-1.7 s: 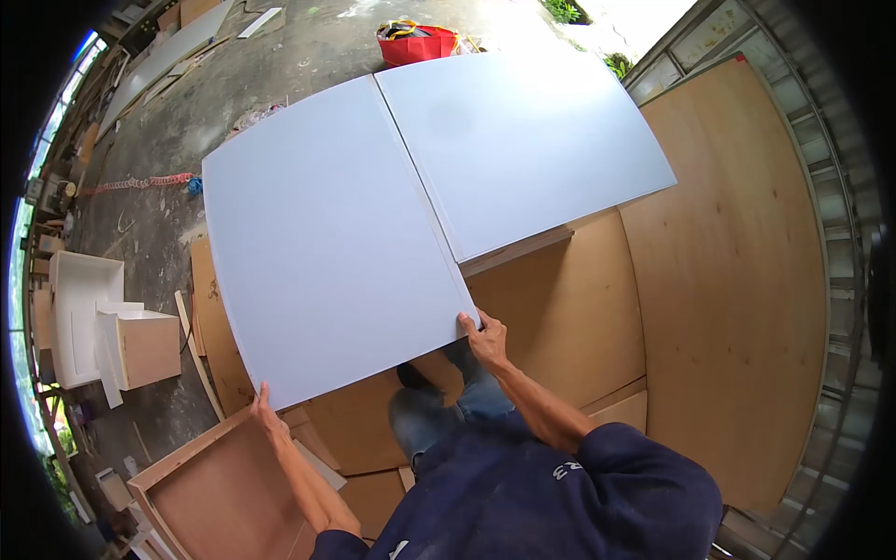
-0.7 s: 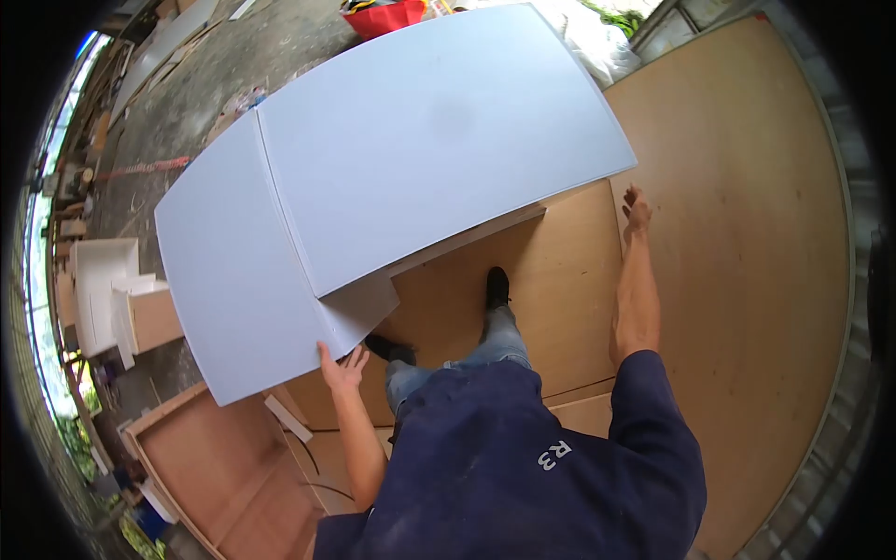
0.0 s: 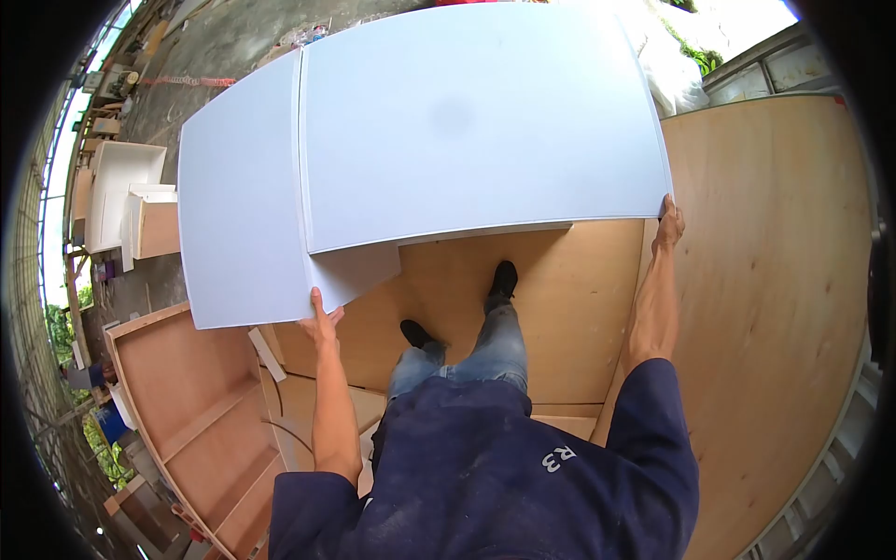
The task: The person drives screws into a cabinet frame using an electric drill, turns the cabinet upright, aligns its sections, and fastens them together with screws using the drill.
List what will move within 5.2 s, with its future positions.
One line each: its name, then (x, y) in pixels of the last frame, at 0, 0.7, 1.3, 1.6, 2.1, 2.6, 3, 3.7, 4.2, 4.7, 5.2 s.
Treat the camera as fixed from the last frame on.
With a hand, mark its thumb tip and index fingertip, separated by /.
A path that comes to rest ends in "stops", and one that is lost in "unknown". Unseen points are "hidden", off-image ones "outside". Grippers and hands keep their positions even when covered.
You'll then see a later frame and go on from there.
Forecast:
deep white cabinet box: (249, 207) (251, 207) (282, 152) stops
wide shallow white cabinet box: (479, 133) (478, 156) (509, 156) stops
black and green cordless drill: hidden hidden (427, 456) (427, 456) (427, 456) (427, 456) (431, 454) (430, 434) (401, 396) (302, 393) (198, 352)
white cardboard box of screws: hidden hidden (378, 463) (378, 463) (378, 463) (378, 463) (378, 463) (381, 465) (379, 464) (358, 464) (265, 394)
black and yellow tape measure: hidden hidden (379, 447) (379, 447) (379, 447) (379, 447) (384, 447) (366, 468) (366, 464) (343, 481) hidden
left hand: (317, 285)/(309, 298) (298, 309)/(287, 321) (443, 432)/(453, 435) (433, 467)/(441, 465) (392, 474)/(397, 468) (409, 461)/(412, 450) (433, 461)/(439, 453) (426, 437)/(434, 433) (396, 401)/(406, 393) (293, 407)/(298, 390) (186, 368)/(187, 345)
right hand: (669, 190)/(665, 194) (656, 263)/(653, 263) (513, 295)/(519, 305) (406, 340)/(411, 337) (320, 422)/(324, 415) (321, 437)/(319, 433) (389, 444)/(383, 452) (373, 469)/(372, 479) (374, 465)/(369, 474) (344, 473)/(356, 490) (252, 415)/(277, 418)

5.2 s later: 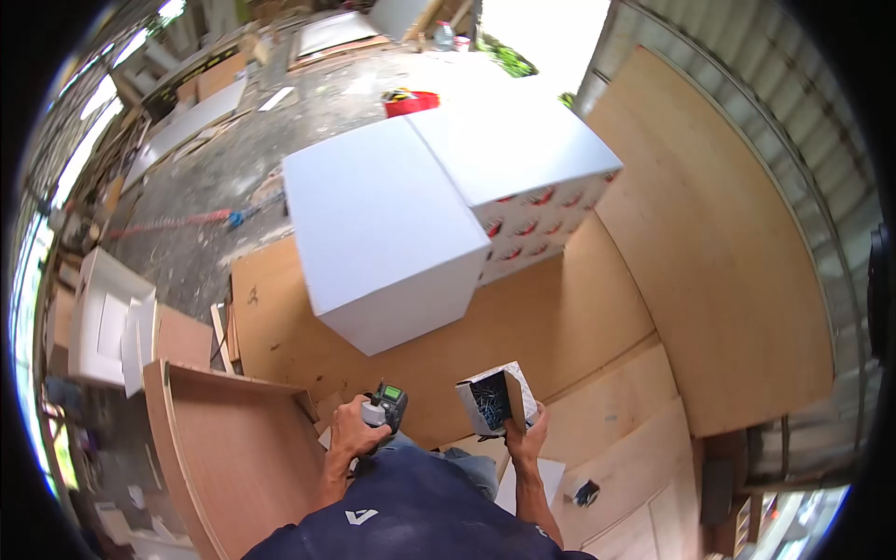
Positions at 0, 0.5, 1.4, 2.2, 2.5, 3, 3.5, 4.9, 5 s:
wide shallow white cabinet box: (521, 175) (521, 175) (521, 175) (521, 175) (521, 175) (521, 175) (521, 175) (528, 197) (530, 199)
black and green cordless drill: (382, 410) (249, 355) (228, 183) (327, 128) (328, 142) (326, 153) (309, 163) stops
white cardboard box of screws: (497, 400) (375, 288) (371, 189) (401, 161) stops
black and yellow tape measure: hidden hidden (371, 205) (357, 186) (329, 199) (307, 179) (283, 158) (422, 135) (422, 135)
left hand: (387, 428)/(370, 403) (243, 369)/(230, 351) (216, 159)/(217, 151) (318, 114)/(330, 114) (319, 125)/(329, 124) (326, 117)/(334, 132) (384, 118)/(381, 125) (411, 124)/(423, 133) (411, 128)/(424, 136)
right hand: (509, 420)/(533, 404) (385, 294)/(409, 278) (365, 197)/(394, 196) (366, 170)/(370, 194) (335, 191)/(337, 203) (342, 204)/(346, 214) (284, 154)/(285, 163) (393, 175)/(391, 183) (394, 178)/(397, 185)

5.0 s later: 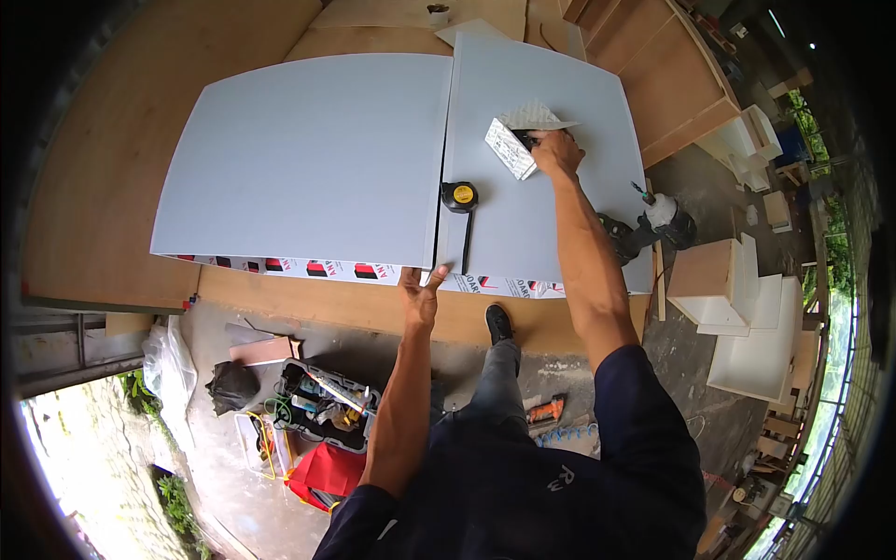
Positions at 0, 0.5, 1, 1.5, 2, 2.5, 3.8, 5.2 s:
deep white cabinet box: (539, 182) (539, 182) (530, 209) (513, 217) (510, 249) (502, 261) (512, 281) hidden
wide shallow white cabinet box: (315, 161) (321, 174) (325, 184) (323, 198) (322, 224) (320, 229) (329, 213) hidden
black and green cordless drill: (644, 231) (644, 231) (644, 231) (644, 231) (644, 231) (644, 231) (633, 240) (594, 266)
left hand: (448, 268)/(427, 249) (446, 267)/(428, 252) (451, 271)/(435, 231) (444, 264)/(432, 243) (445, 255)/(435, 250) stops
right hand: (534, 146)/(533, 137) (539, 146)/(543, 146) (512, 264)/(518, 264) (514, 264)/(516, 261) (514, 257)/(517, 260) (512, 252)/(513, 260) (612, 276)/(613, 275) unknown

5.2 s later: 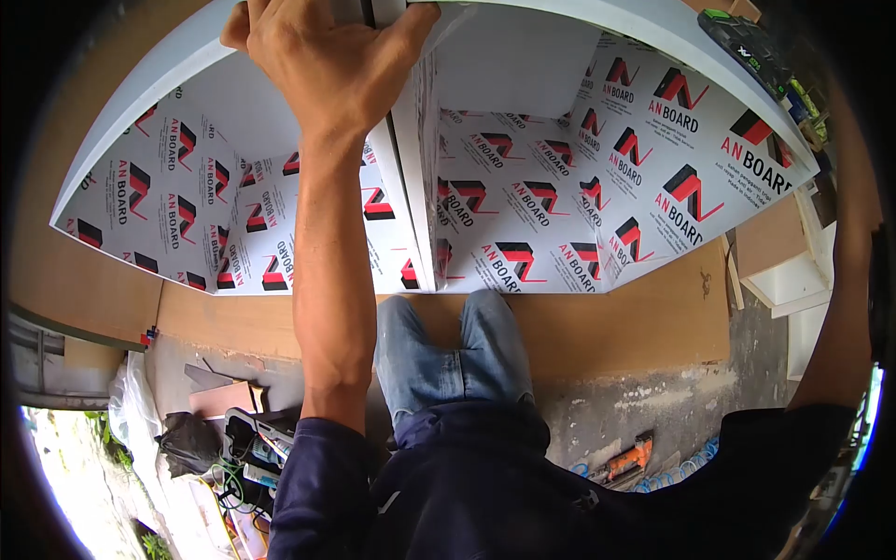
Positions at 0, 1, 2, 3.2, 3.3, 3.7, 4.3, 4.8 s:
deep white cabinet box: hidden (589, 174) (583, 170) (631, 102) (629, 108) (615, 80) (578, 74) (580, 76)
wide shallow white cabinet box: hidden (279, 159) (375, 168) (217, 125) (215, 120) (211, 96) (237, 88) (223, 83)

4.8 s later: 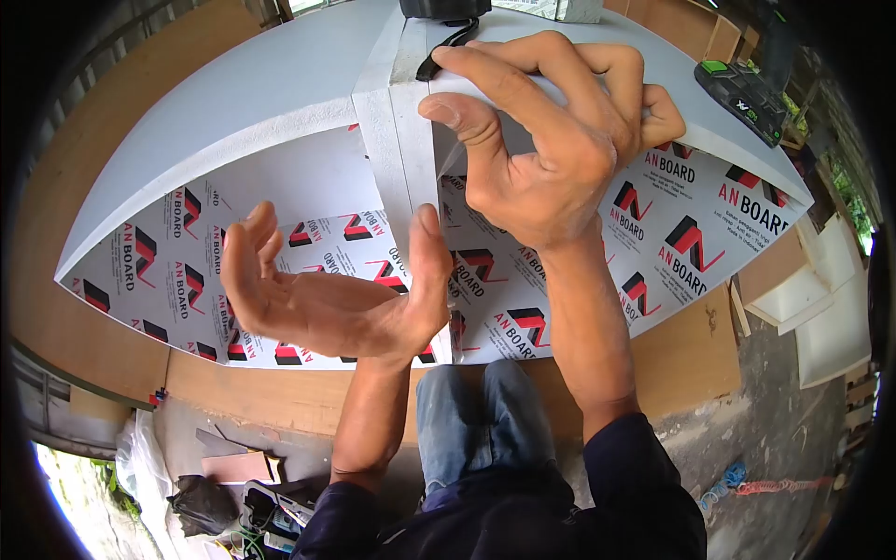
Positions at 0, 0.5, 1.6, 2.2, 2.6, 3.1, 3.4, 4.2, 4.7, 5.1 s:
deep white cabinet box: (616, 210) (594, 213) (530, 245) (593, 238) (599, 237) (595, 243) (579, 242) (617, 211) (622, 204) (626, 202)
wide shallow white cabinet box: (245, 210) (225, 232) (230, 288) (241, 255) (244, 247) (283, 262) (289, 248) (266, 191) (220, 218) (213, 216)
black and green cordless drill: (749, 87) (749, 87) (749, 87) (749, 87) (749, 87) (749, 87) (749, 87) (749, 87) (763, 68) (775, 75)
left hand: (428, 198)/(275, 165) (441, 146)/(399, 136) (456, 150)/(406, 165) (450, 154)/(404, 154) (447, 152)/(404, 135) (444, 149)/(401, 173) (432, 158)/(415, 158) (442, 152)/(411, 117) (432, 162)/(391, 147) (441, 158)/(400, 146)
right hand: (424, 94)/(443, 67) (424, 94)/(441, 65) (663, 101)/(642, 91) (425, 283)/(451, 230) (425, 274)/(449, 227) (433, 335)/(452, 292) (442, 360)/(454, 325) (684, 301)/(679, 264) unknown

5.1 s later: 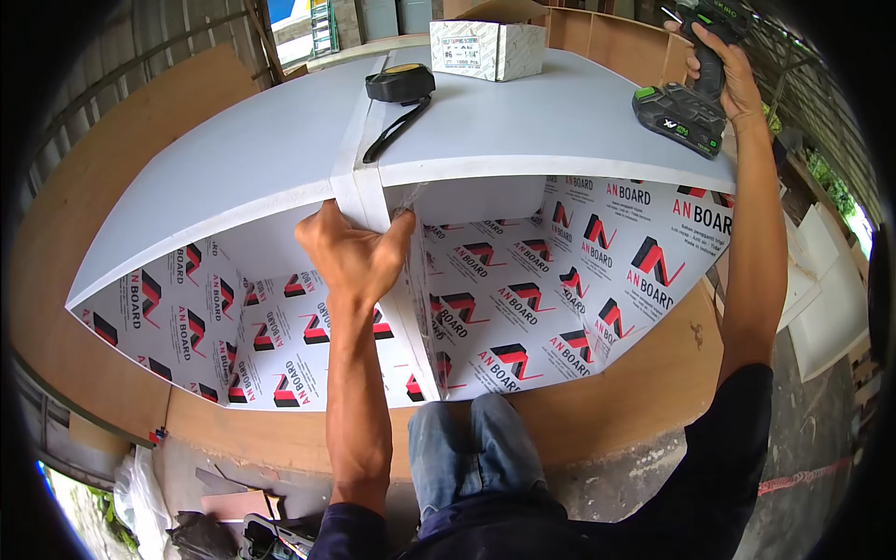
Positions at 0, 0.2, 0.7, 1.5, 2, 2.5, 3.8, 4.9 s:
deep white cabinet box: (546, 231) (551, 228) (553, 232) (538, 210) (537, 211) (537, 210) (531, 207) (526, 208)
wide shallow white cabinet box: (231, 259) (239, 249) (252, 240) (250, 231) (252, 232) (250, 232) (254, 230) (257, 225)
black and green cordless drill: (700, 81) (739, 102) (749, 269) (545, 283) (530, 277) (530, 279) (534, 285) (538, 268)
small bluish screw: hidden hidden (682, 114) (416, 201) (404, 197) stops
right hand: (702, 32)/(678, 22) (748, 43)/(726, 34) (773, 263)/(749, 213) (546, 279)/(518, 248) (527, 272)/(507, 238) (528, 273)/(509, 240) (525, 288)/(511, 252) (526, 269)/(505, 243)

